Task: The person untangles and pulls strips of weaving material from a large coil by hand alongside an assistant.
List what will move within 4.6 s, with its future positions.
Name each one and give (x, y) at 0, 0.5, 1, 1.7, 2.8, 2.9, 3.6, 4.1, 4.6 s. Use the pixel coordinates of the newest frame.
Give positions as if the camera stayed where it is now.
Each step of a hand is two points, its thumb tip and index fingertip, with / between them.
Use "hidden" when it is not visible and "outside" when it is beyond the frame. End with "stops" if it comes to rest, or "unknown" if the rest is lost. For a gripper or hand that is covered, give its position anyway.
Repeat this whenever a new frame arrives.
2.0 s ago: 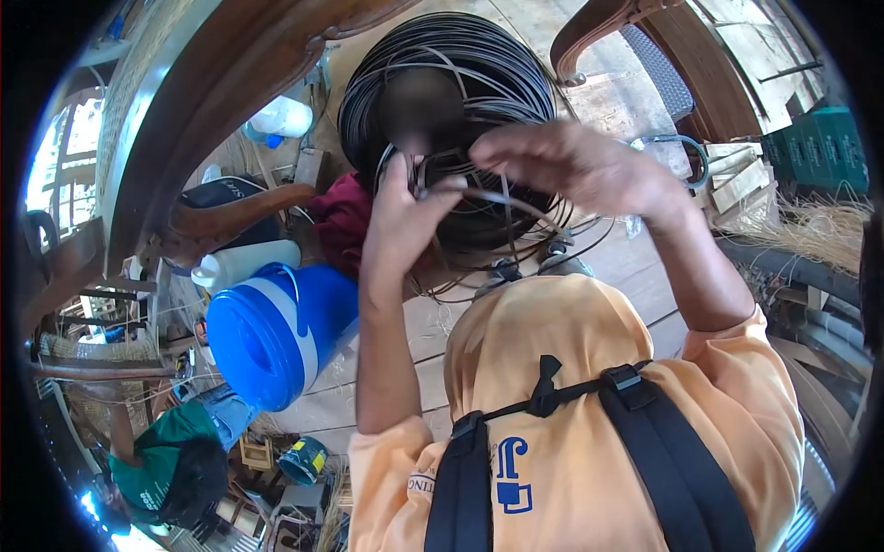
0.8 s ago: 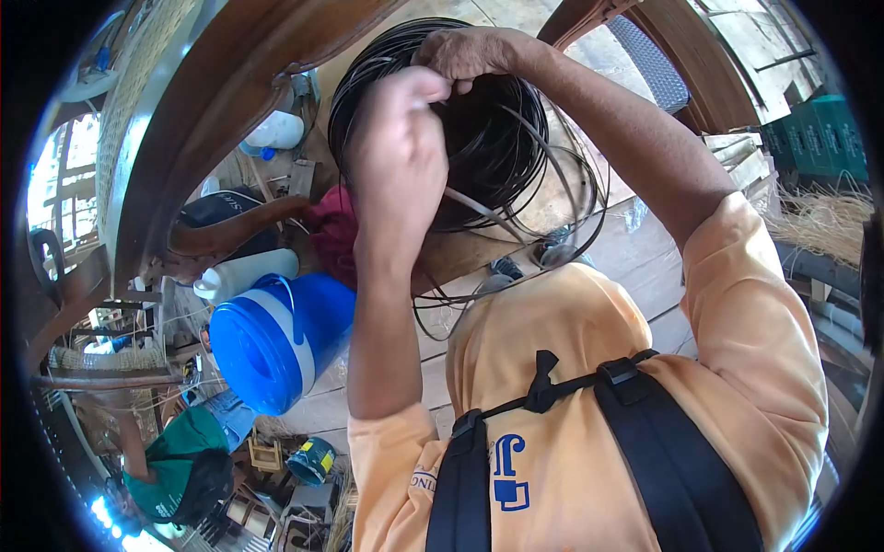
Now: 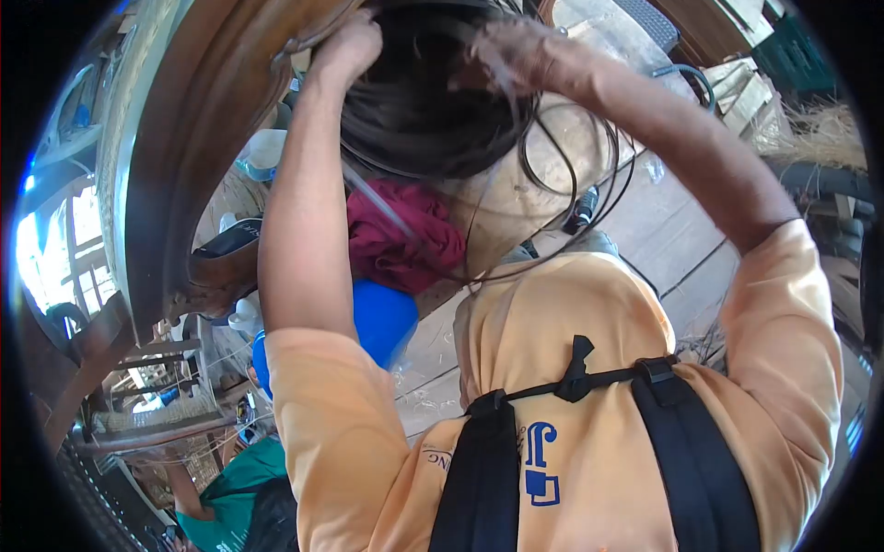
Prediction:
large coil of dark weaving strips: (428, 83) (429, 77) (448, 115) (450, 117) stops
loose brown weaving strip: (518, 117) (498, 87) (517, 151) (536, 77) (469, 88) (463, 92) (458, 95) (504, 185) (500, 174)
left hand: (372, 34)/(376, 18) (411, 78)/(420, 77) (465, 146)/(464, 149) (496, 71)/(506, 91) (398, 28)/(413, 38) (387, 29)/(406, 39) (381, 5)/(414, 13) (510, 183)/(505, 195) (493, 201)/(471, 203)
right hand: (459, 89)/(472, 71) (491, 68)/(473, 50) (525, 93)/(506, 77) (556, 97)/(550, 76) (528, 123)/(511, 107) (524, 125)/(510, 108) (492, 118)/(490, 107) (473, 91)/(471, 77) (457, 99)/(459, 98)

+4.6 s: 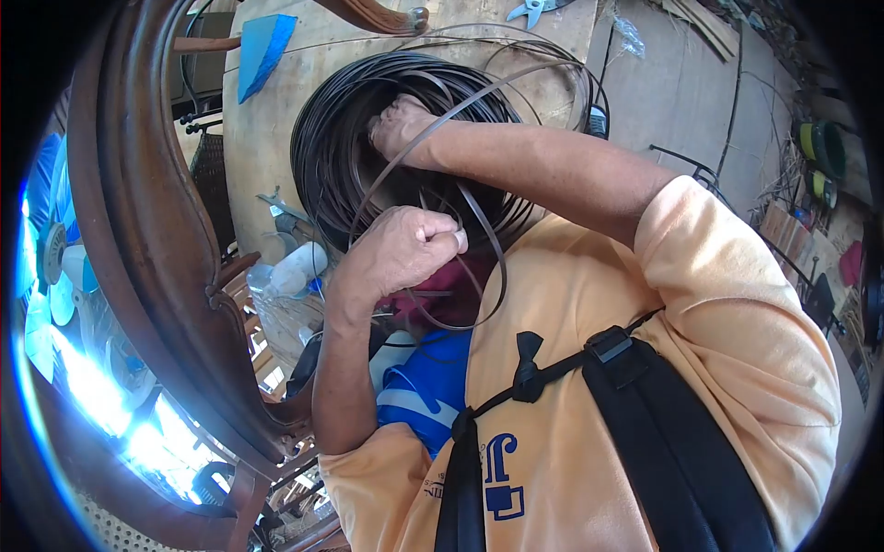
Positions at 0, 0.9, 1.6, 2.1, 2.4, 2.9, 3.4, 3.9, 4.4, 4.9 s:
loose brown weaving strip: (463, 193) (456, 181) (506, 104) (523, 117) (521, 126) (451, 136) (405, 86) (392, 90) (404, 91) (434, 15)
left hand: (455, 242)/(443, 252) (438, 249)/(438, 253) (330, 158)/(340, 149) (387, 192)/(390, 189) (425, 183)/(434, 166) (366, 160)/(376, 161) (362, 149)/(377, 147) (350, 154)/(373, 169) (277, 159)/(293, 187) (389, 182)/(382, 178)
right hand: (386, 148)/(390, 142) (388, 139)/(390, 138) outside outside outside outside (457, 185)/(439, 169) (403, 159)/(393, 115) (416, 102)/(421, 109) (497, 31)/(484, 17)

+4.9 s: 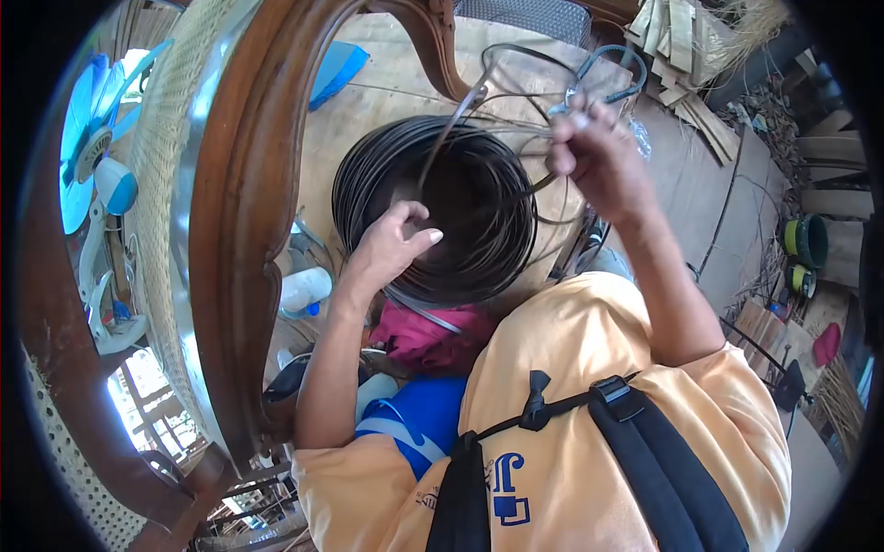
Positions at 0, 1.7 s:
loose brown weaving strip: (518, 103) (599, 130)
left hand: (431, 225)/(423, 221) (397, 213)/(401, 204)

